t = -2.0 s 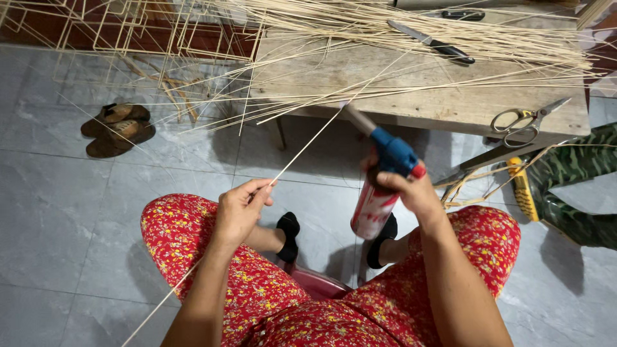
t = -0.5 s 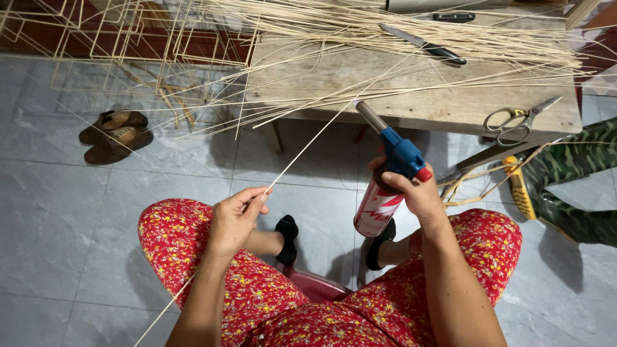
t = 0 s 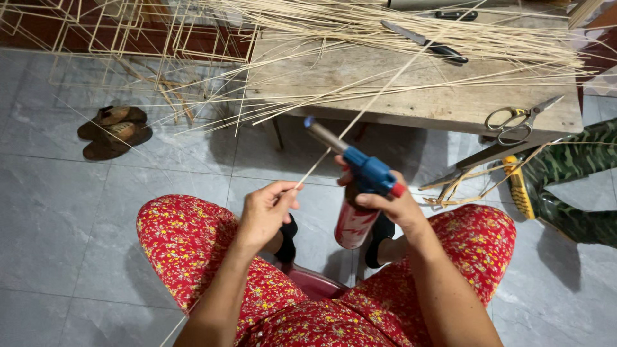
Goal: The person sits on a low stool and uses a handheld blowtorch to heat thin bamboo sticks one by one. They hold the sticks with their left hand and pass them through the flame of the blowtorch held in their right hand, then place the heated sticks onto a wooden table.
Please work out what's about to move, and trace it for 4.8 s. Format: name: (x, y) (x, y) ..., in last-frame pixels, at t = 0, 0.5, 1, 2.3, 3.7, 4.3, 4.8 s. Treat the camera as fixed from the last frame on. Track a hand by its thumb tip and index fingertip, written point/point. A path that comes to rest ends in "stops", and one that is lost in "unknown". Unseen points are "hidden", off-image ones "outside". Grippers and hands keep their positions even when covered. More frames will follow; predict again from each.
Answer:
blue blowtorch with red gas canister: (364, 188) (364, 172) (366, 196) (360, 199) (364, 171) (368, 190) (375, 179)
thin bamboo stick: (323, 157) (325, 172) (292, 154) (292, 153) (308, 168) (297, 148) (295, 143)
left hand: (295, 193)/(300, 185) (283, 213)/(289, 204) (268, 191)/(274, 183) (273, 183)/(279, 175) (268, 198)/(273, 191) (275, 177)/(281, 173) (272, 177)/(278, 173)
right hand: (358, 203)/(349, 163) (357, 180)/(350, 146) (360, 211)/(350, 184) (353, 215)/(344, 192) (361, 181)/(355, 143) (363, 205)/(354, 177) (367, 191)/(362, 159)

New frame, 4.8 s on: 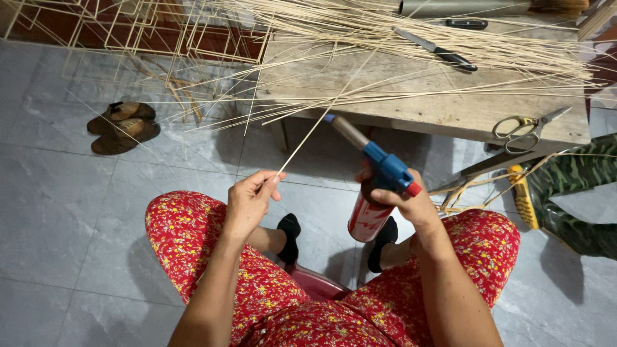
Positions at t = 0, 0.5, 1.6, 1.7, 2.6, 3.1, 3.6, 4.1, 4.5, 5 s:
blue blowtorch with red gas canister: (380, 183) (374, 191) (367, 172) (373, 166) (372, 187) (400, 192) (373, 184) (371, 175) (380, 191) (370, 193)
thin bamboo stick: (301, 145) (299, 146) (336, 168) (337, 167) (335, 173) (400, 150) (349, 124) (333, 139) (309, 132) (306, 136)
left hand: (277, 178)/(284, 174) (277, 182)/(283, 176) (299, 207)/(306, 201) (289, 212)/(297, 206) (274, 196)/(282, 193) (305, 203)/(314, 202) (292, 212)/(304, 210) (288, 194)/(295, 191) (271, 186)/(278, 181) (270, 187)/(277, 182)
right hand: (372, 195)/(368, 163) (367, 204)/(360, 178) (360, 181)/(353, 154) (369, 174)/(365, 140) (364, 207)/(357, 162) (386, 225)/(379, 175) (356, 217)/(347, 166) (359, 186)/(357, 155) (371, 202)/(367, 177) (362, 201)/(358, 180)

